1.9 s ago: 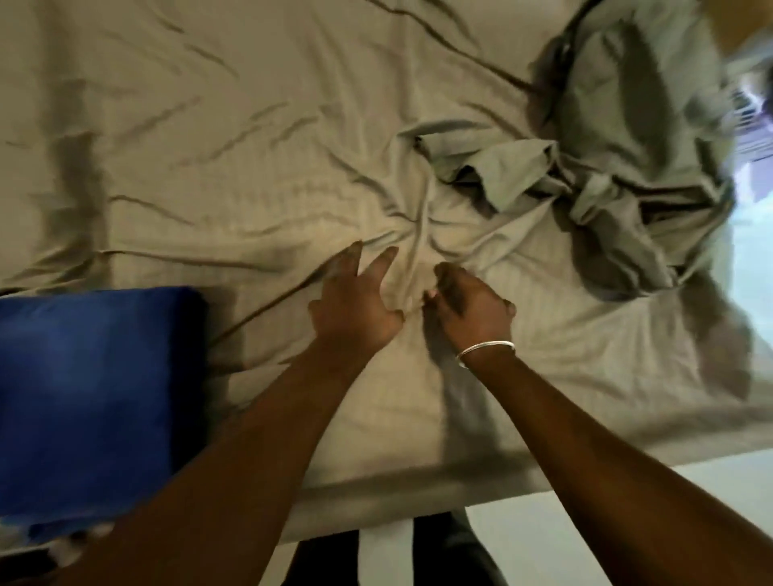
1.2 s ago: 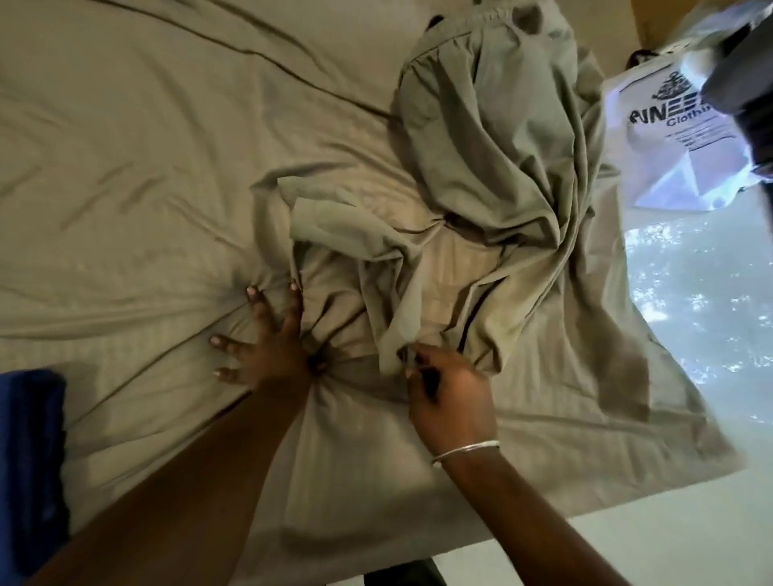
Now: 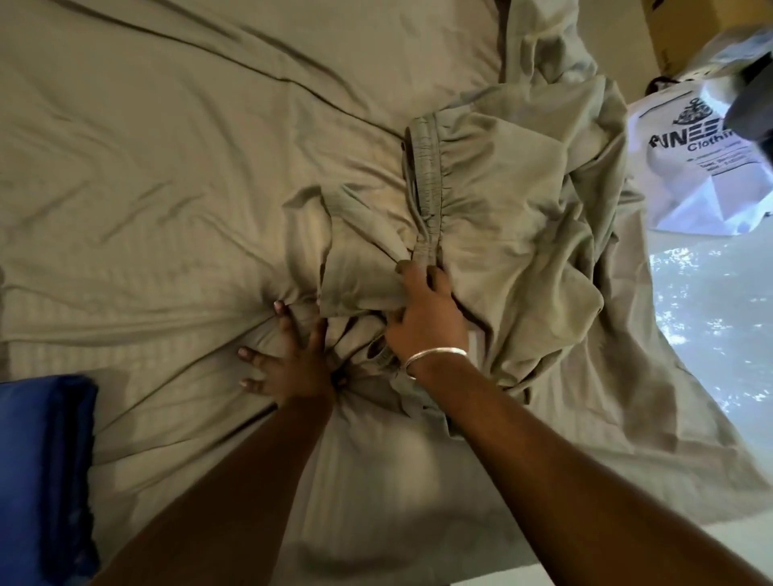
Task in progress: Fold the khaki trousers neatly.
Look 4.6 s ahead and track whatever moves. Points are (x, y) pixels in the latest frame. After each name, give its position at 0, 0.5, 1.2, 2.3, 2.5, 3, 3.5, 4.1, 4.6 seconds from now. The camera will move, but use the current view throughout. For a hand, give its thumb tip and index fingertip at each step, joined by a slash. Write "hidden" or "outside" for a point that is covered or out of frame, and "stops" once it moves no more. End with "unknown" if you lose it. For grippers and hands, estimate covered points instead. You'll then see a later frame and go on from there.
left hand: (349, 372)/(322, 313) (371, 401)/(390, 308) unknown
right hand: (398, 313)/(398, 272) (426, 431)/(429, 441) unknown

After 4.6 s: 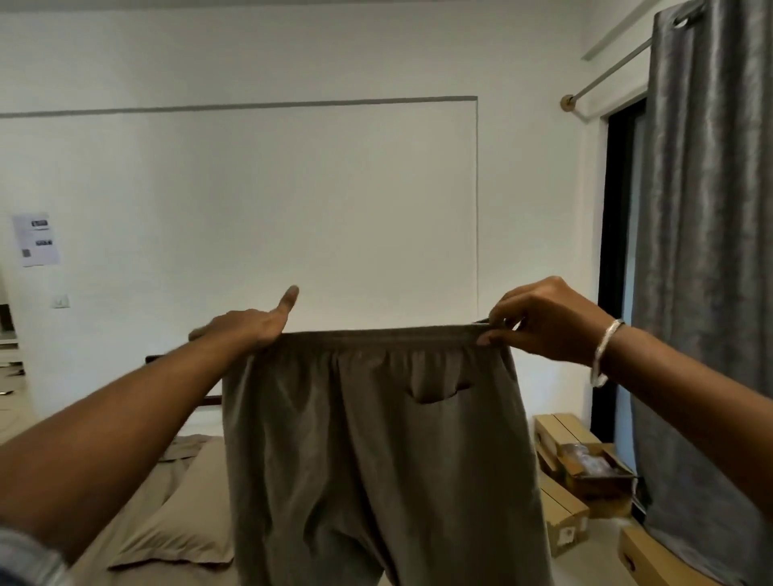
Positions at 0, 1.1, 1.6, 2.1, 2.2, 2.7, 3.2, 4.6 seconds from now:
khaki trousers: (384, 459) (430, 476) (452, 470) (432, 445) (425, 435) (423, 475) (394, 423) outside
left hand: (300, 289)/(258, 327) (375, 364)/(434, 319) (407, 354)/(382, 380) (359, 320)/(353, 316) (350, 311)/(350, 311) (341, 392)/(344, 384) (334, 267)/(343, 258) outside
right hand: (480, 333)/(489, 330) (461, 323)/(441, 318) (483, 297)/(463, 292) (490, 292)/(473, 288) (486, 289)/(471, 285) (465, 367)/(447, 367) (429, 281)/(425, 275) outside

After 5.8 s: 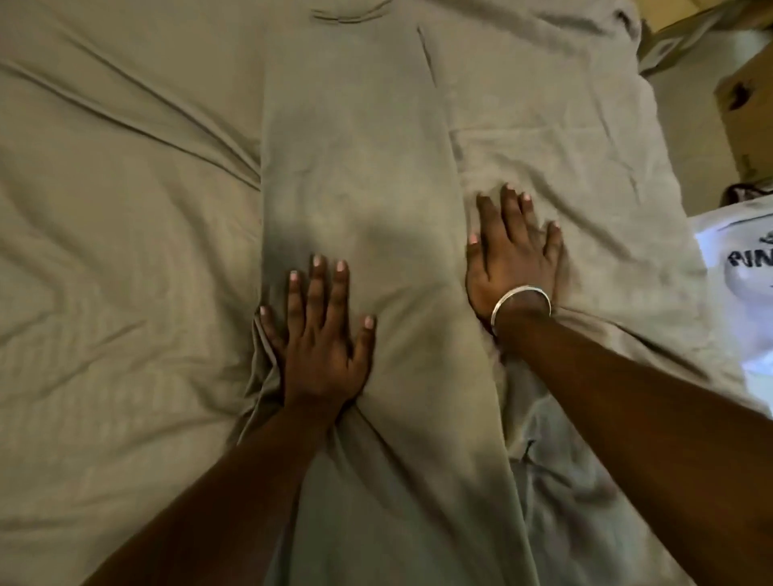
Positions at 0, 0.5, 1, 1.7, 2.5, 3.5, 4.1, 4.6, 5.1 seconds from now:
khaki trousers: (374, 302) (373, 266) (374, 253) (379, 497) outside outside outside outside outside
left hand: (365, 319)/(335, 268) (322, 94)/(271, 100) (339, 55)/(330, 65) (321, 251)/(341, 230) outside (320, 556)/(241, 498) outside outside outside
right hand: (475, 235)/(486, 194) (472, 250)/(488, 203) (470, 252)/(488, 202) (534, 235)/(503, 230) outside (430, 578)/(469, 510) outside outside outside

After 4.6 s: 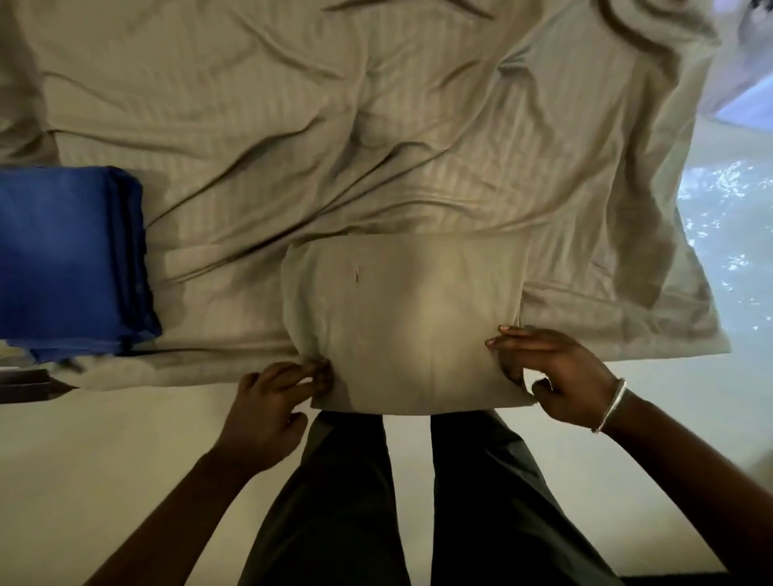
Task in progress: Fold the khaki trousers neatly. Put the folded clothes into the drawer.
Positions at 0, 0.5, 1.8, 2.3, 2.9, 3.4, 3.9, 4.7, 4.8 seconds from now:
khaki trousers: (411, 324) (417, 322) (379, 298) outside (28, 263) outside stops
left hand: (298, 412)/(327, 381) (369, 265)/(331, 279) (313, 327)/(322, 300) outside (19, 312)/outside outside outside outside outside
right hand: (542, 376)/(508, 377) (478, 266)/(487, 276) (440, 268)/(444, 246) outside/(44, 168) (52, 303)/(126, 248) (135, 417)/(183, 371) outside outside outside

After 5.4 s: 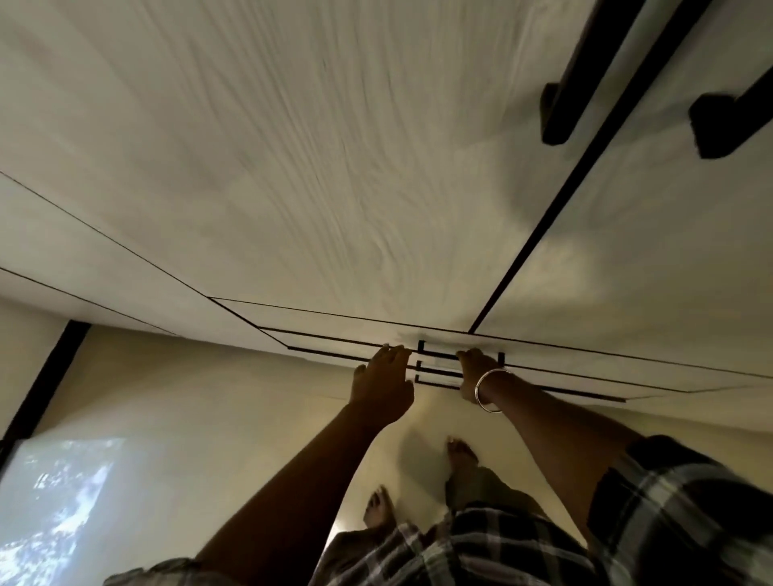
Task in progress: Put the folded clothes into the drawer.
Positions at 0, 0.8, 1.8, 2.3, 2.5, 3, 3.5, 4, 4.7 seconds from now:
wide white drawer with black handle: (461, 347) (468, 356) (455, 461) (443, 504) (419, 508) (409, 522) (548, 342) stops
left hand: (410, 378)/(405, 345) (373, 356)/(376, 326) (345, 527)/(344, 508) outside/(332, 581) outside outside outside outside outside
right hand: (465, 387)/(460, 353) (460, 421)/(459, 380) (451, 543)/(450, 526) outside outside outside outside outside outside

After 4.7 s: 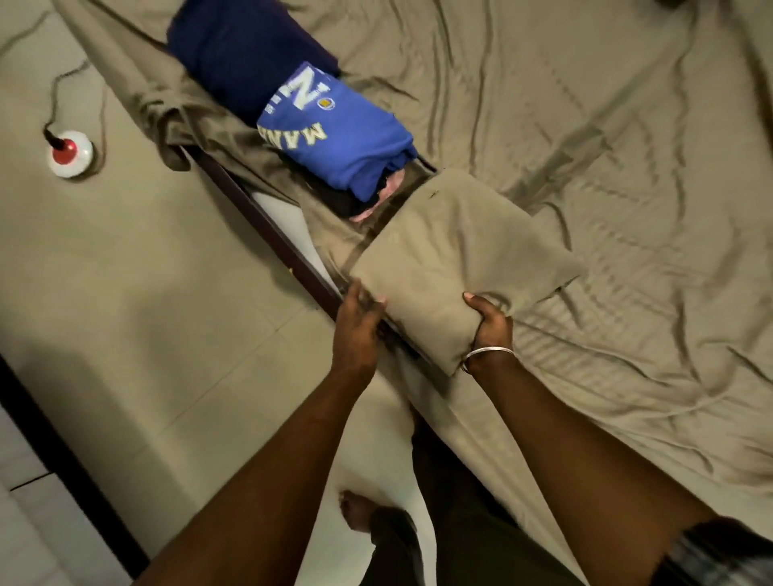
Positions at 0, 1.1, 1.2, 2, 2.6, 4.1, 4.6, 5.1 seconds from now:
khaki trousers: (459, 266) hidden hidden outside outside outside hidden hidden

